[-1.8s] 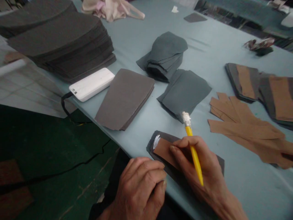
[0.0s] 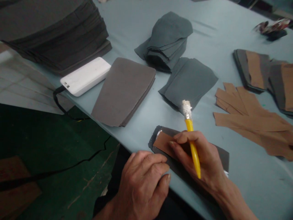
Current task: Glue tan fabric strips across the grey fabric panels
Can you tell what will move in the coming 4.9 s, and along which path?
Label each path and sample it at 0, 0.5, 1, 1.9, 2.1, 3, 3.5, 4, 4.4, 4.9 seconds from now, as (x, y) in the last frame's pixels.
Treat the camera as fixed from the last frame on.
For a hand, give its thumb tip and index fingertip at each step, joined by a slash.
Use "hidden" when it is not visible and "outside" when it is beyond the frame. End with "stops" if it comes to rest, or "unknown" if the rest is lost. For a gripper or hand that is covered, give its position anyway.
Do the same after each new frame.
yellow-handled glue brush: (192, 139) (190, 137) (189, 136) (188, 136) (187, 136) (190, 134) (188, 134) (186, 133) stops
left hand: (164, 171)/(171, 172) (159, 167)/(165, 165) (162, 165)/(166, 157) (164, 162)/(167, 154) (163, 162)/(167, 155) (162, 162)/(166, 155) (162, 161)/(167, 154) (162, 161)/(166, 155) (163, 161)/(166, 155) (162, 157)/(168, 152)
right hand: (175, 143)/(179, 147) (173, 143)/(177, 145) (173, 142)/(176, 144) (173, 143)/(174, 146) (173, 143)/(173, 146) (172, 138)/(176, 141) (175, 138)/(174, 141) (175, 138)/(174, 141) (175, 138)/(174, 141) (174, 138)/(172, 139)

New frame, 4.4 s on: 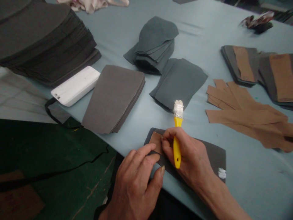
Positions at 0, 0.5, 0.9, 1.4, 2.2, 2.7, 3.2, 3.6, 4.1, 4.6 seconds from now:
yellow-handled glue brush: (177, 134) (176, 133) (175, 132) (172, 129) (218, 149) (260, 176) (264, 176) outside (259, 168) (250, 164)
tan fabric strip: (157, 142) (157, 142) (159, 144) (158, 143) (177, 152) (190, 157) (193, 157) (207, 160) (193, 156) (190, 154)
left hand: (156, 164)/(159, 158) (154, 161)/(160, 155) (151, 143)/(157, 143) (151, 139)/(156, 135) (151, 139)/(155, 134) (153, 139)/(155, 133) (156, 140)/(156, 132) stops
right hand: (167, 140)/(166, 143) (167, 140)/(165, 141) (166, 139)/(163, 138) (164, 139)/(161, 135) (199, 150)/(201, 150) (232, 170)/(237, 172) (241, 172)/(243, 177) (279, 179)/outside (239, 170)/(237, 173) (236, 166)/(229, 168)

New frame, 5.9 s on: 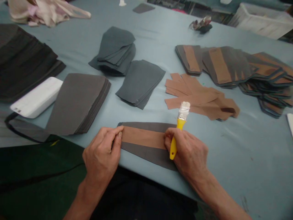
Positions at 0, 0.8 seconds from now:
yellow-handled glue brush: (179, 130) (205, 149)
tan fabric strip: (144, 137) (152, 139)
right hand: (171, 134)/(168, 137) (189, 148)/(187, 150)

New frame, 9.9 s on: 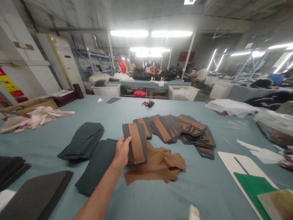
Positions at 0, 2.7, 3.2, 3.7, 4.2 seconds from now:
tan fabric strip: (136, 143) (145, 128) stops
grey fabric panel: (135, 144) (144, 129) stops
dark teal fabric panel: (98, 165) (102, 166) (102, 186) (101, 217) outside
left hand: (131, 134)/(132, 134) (99, 177)/(102, 173) unknown

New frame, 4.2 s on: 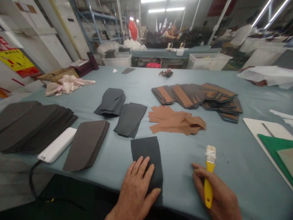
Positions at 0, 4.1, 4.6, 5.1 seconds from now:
yellow-handled glue brush: (209, 177) (181, 156) (147, 160) hidden
dark teal fabric panel: (147, 161) (151, 166) stops
right hand: (194, 178)/(194, 174) (168, 158)/(165, 149) (140, 165)/(135, 158) unknown

